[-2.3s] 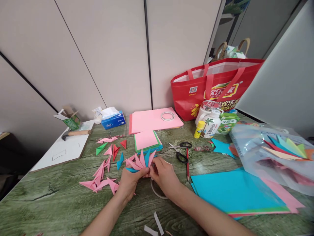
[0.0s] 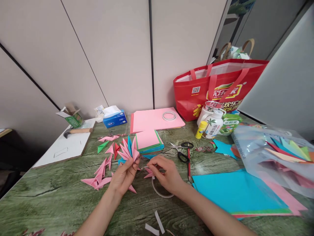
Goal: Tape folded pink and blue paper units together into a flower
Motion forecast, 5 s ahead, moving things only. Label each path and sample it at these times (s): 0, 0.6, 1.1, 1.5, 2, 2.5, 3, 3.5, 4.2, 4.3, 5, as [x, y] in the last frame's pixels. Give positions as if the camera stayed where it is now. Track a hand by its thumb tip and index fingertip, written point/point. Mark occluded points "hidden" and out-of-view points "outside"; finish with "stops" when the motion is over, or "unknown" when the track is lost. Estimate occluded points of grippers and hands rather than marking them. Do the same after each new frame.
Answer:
pink and blue paper flower: [129, 152] [130, 152] [134, 157] [135, 157] [137, 158] [138, 158] [139, 159] stops
folded pink paper unit: [149, 173] [150, 173] [153, 160] [154, 156] [153, 158] [153, 158] [153, 158] [153, 158] [153, 158] [154, 159] [153, 161]
white tape backing strip: [145, 168] [160, 222] stops
left hand: [135, 159]/[134, 156] [138, 158]/[137, 159] [144, 162]/[142, 161] [145, 162]/[143, 162] [146, 163]/[144, 165] [146, 164]/[144, 162] [147, 165]/[145, 164] [148, 164]/[146, 167] [150, 165]/[147, 166] [150, 165]/[147, 165] [147, 165]/[145, 166]
right hand: [151, 166]/[148, 170] [150, 175]/[151, 172] [152, 161]/[153, 158] [155, 157]/[155, 156] [152, 161]/[154, 160] [152, 161]/[154, 162] [151, 163]/[154, 162] [149, 164]/[153, 161] [149, 163]/[152, 161] [151, 160]/[154, 162] [153, 160]/[155, 164]

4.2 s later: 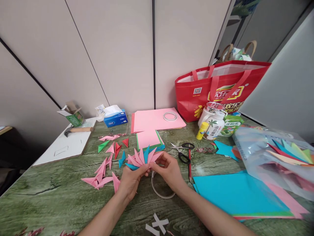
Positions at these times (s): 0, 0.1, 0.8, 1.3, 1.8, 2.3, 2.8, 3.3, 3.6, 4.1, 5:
left hand: [151, 165]/[148, 166] [151, 165]/[148, 165] [148, 165]/[146, 166] [150, 165]/[147, 166] [150, 167]/[148, 167] [152, 167]/[149, 167] [152, 167]/[151, 164] [151, 166]/[152, 161] [154, 169]/[154, 165] [150, 166]/[148, 163] [151, 165]/[151, 161]

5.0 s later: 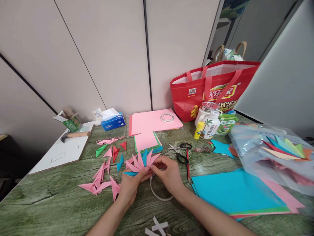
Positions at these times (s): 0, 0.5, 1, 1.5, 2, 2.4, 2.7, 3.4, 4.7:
pink and blue paper flower: [141, 163] [141, 162] [140, 162] [140, 163] [140, 162] [141, 163] [138, 161] [138, 161] [118, 154]
folded pink paper unit: [153, 160] [151, 159] [151, 159] [151, 159] [152, 159] [153, 160] [150, 159] [151, 159] [129, 146]
left hand: [149, 168]/[148, 164] [149, 167]/[148, 163] [148, 167]/[146, 161] [148, 167]/[146, 163] [149, 167]/[147, 163] [150, 168]/[148, 166] [147, 166]/[146, 161] [144, 165]/[143, 157] [126, 156]/[128, 155]
right hand: [152, 166]/[152, 166] [153, 165]/[150, 169] [152, 167]/[148, 168] [154, 166]/[150, 168] [152, 167]/[150, 170] [154, 167]/[152, 171] [155, 165]/[154, 168] [154, 165]/[154, 167] [133, 173]/[133, 165]

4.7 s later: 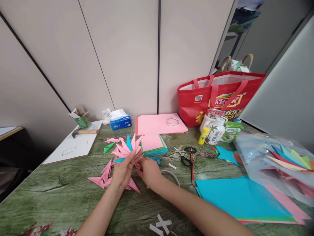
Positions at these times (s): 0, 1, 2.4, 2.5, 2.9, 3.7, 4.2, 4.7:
pink and blue paper flower: [128, 150] [141, 155] [146, 158] stops
folded pink paper unit: [138, 143] [152, 154] hidden hidden hidden hidden hidden hidden
folded pink paper unit: [138, 166] [159, 155] [159, 157] stops
left hand: [135, 152]/[136, 151] [148, 160]/[147, 161] [152, 162]/[150, 162] stops
right hand: [139, 170]/[139, 163] [159, 159]/[158, 156] [158, 162]/[158, 162] [157, 163]/[158, 165] [156, 163]/[157, 164] [154, 166]/[157, 164] [153, 165]/[157, 166] [157, 161]/[159, 162]

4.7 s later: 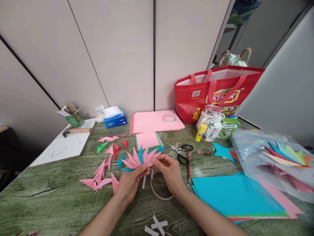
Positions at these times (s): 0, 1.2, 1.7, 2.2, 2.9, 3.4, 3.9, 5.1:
folded pink paper unit: [154, 158] [153, 160] [153, 163] [156, 163] [157, 167] [157, 164] [159, 164] [157, 157]
left hand: [148, 165]/[146, 165] [146, 164]/[142, 165] [147, 165]/[144, 167] [149, 165]/[145, 168] [152, 169]/[149, 172] [152, 168]/[150, 163] [154, 170]/[153, 164] [150, 166]/[148, 160]
right hand: [152, 161]/[155, 163] [152, 161]/[157, 164] [152, 161]/[155, 164] [150, 164]/[156, 166] [150, 168]/[153, 166] [154, 161]/[155, 163] [153, 163]/[155, 161] [152, 164]/[153, 164]

